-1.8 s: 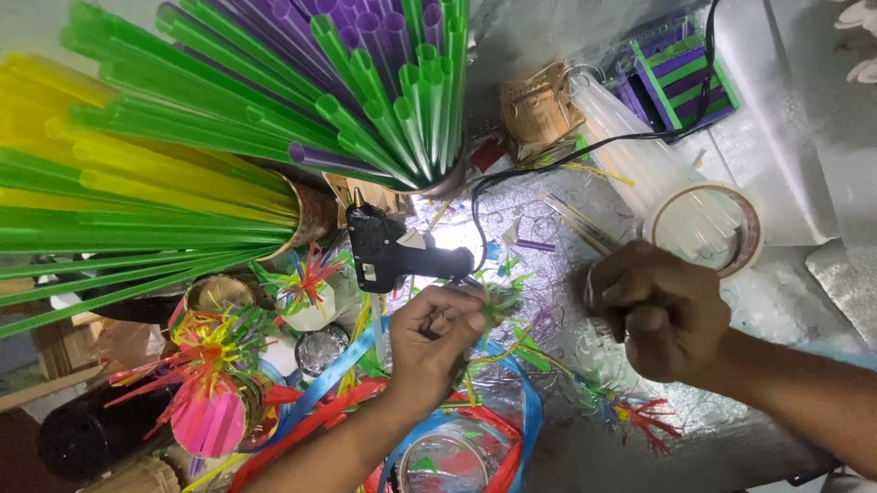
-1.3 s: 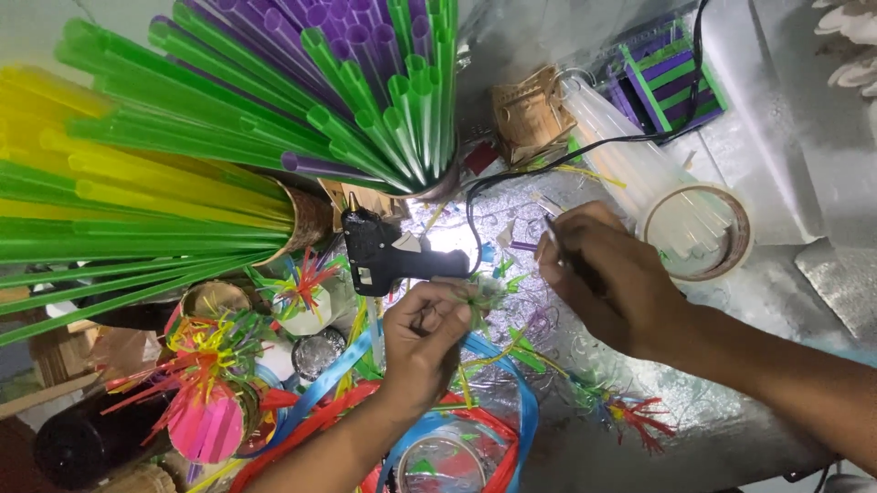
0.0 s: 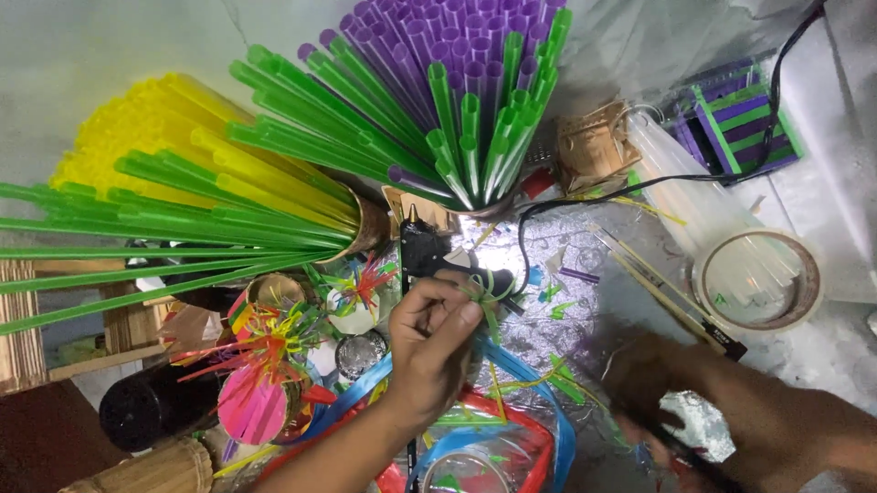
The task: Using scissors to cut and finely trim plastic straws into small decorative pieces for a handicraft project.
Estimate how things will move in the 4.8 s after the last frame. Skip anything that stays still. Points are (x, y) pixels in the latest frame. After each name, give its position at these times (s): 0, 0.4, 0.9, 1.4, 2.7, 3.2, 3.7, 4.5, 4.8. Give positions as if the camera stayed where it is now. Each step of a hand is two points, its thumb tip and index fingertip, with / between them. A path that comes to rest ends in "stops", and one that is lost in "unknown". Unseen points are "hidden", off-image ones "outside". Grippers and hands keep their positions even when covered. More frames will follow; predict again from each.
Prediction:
black-handled scissors: (623, 415) (604, 408) (601, 410) (602, 408) (599, 403) stops
left hand: (474, 313)/(466, 304) (486, 321)/(476, 320) (482, 318)/(473, 315) stops
right hand: (643, 446)/(629, 436) (652, 477)/(601, 417) (646, 450)/(602, 408) (653, 473)/(597, 395) (646, 467)/(594, 395) (654, 459)/(593, 401) (642, 468)/(593, 396) (638, 474)/(594, 397) (652, 475)/(591, 391)

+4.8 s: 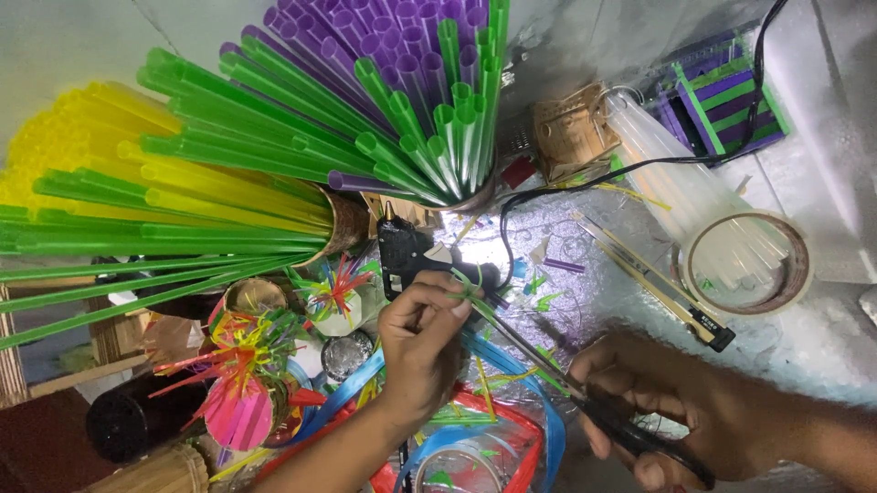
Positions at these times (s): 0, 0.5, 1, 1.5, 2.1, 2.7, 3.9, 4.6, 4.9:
small fringed green straw piece: (471, 292) (472, 291) (471, 291) (469, 289) (467, 289) (459, 307) stops
left hand: (465, 308)/(457, 308) (466, 308)/(458, 308) (466, 310)/(458, 311) (465, 306)/(456, 307) (465, 306)/(454, 307) (462, 328)/(447, 269) (466, 319)/(449, 299) (462, 318)/(455, 293) (463, 320)/(457, 292)
right hand: (634, 473)/(575, 385) (620, 467)/(578, 388) (621, 463)/(577, 389) (620, 465)/(579, 396) (618, 471)/(576, 391) (605, 466)/(567, 381) (601, 471)/(562, 372) (619, 470)/(575, 373) (620, 469)/(577, 375)

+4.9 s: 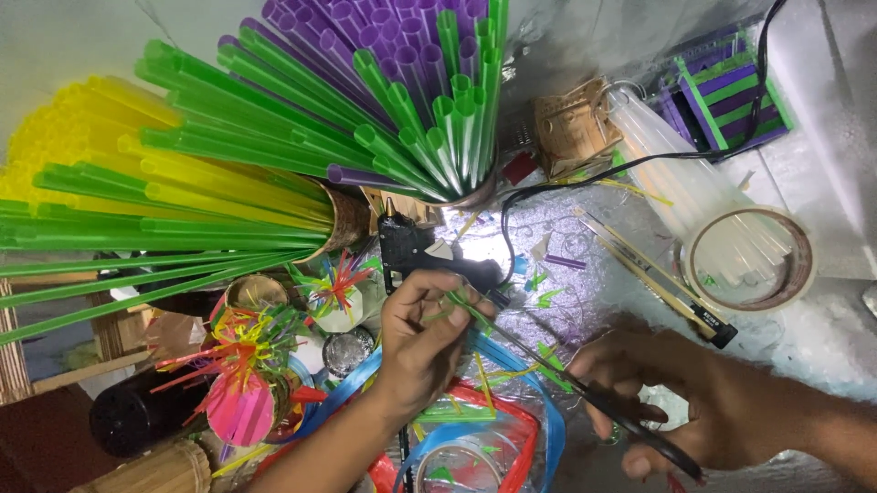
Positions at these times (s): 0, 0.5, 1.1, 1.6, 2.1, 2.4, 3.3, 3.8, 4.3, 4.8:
right hand: (621, 466)/(579, 371) (626, 472)/(581, 371) (631, 468)/(580, 367) (628, 467)/(580, 371) (630, 471)/(576, 371) (608, 471)/(560, 376) (616, 462)/(565, 373) (621, 469)/(566, 377) (607, 479)/(563, 385) (600, 472)/(559, 384)

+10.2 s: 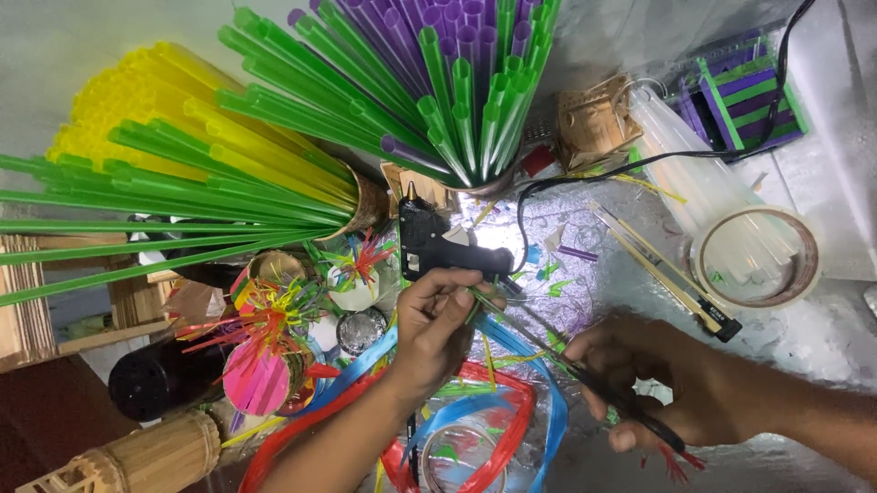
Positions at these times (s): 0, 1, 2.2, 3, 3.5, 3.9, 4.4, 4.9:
left hand: (469, 297)/(478, 280) (471, 297)/(476, 278) (470, 294)/(473, 282) (477, 298)/(482, 288) (477, 297)/(481, 287) (484, 300)/(486, 290) (482, 298)/(485, 290) (492, 301)/(493, 295)
right hand: (610, 437)/(571, 352) (610, 435)/(569, 352) (609, 437)/(573, 361) (610, 437)/(572, 359) (595, 352)/(577, 355) (613, 440)/(570, 357) (614, 443)/(572, 359) (612, 412)/(574, 355)

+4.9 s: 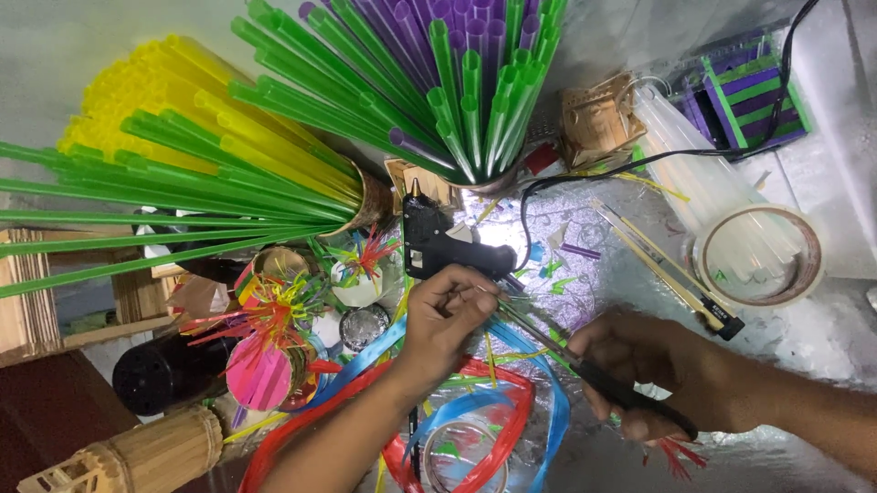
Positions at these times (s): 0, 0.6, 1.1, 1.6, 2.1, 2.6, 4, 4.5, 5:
left hand: (494, 298)/(495, 293) (493, 299)/(494, 293) (497, 302)/(498, 296) (488, 297)/(496, 293) (496, 319)/(502, 302) (491, 306)/(496, 300) (496, 315)/(499, 297) (495, 318)/(499, 298) (499, 311)/(501, 297)
right hand: (613, 410)/(575, 353) (606, 397)/(571, 354) (588, 351)/(569, 353) (592, 345)/(567, 350) (615, 433)/(572, 359) (617, 437)/(572, 358) (620, 431)/(576, 360) (625, 427)/(578, 355) (616, 429)/(578, 357)

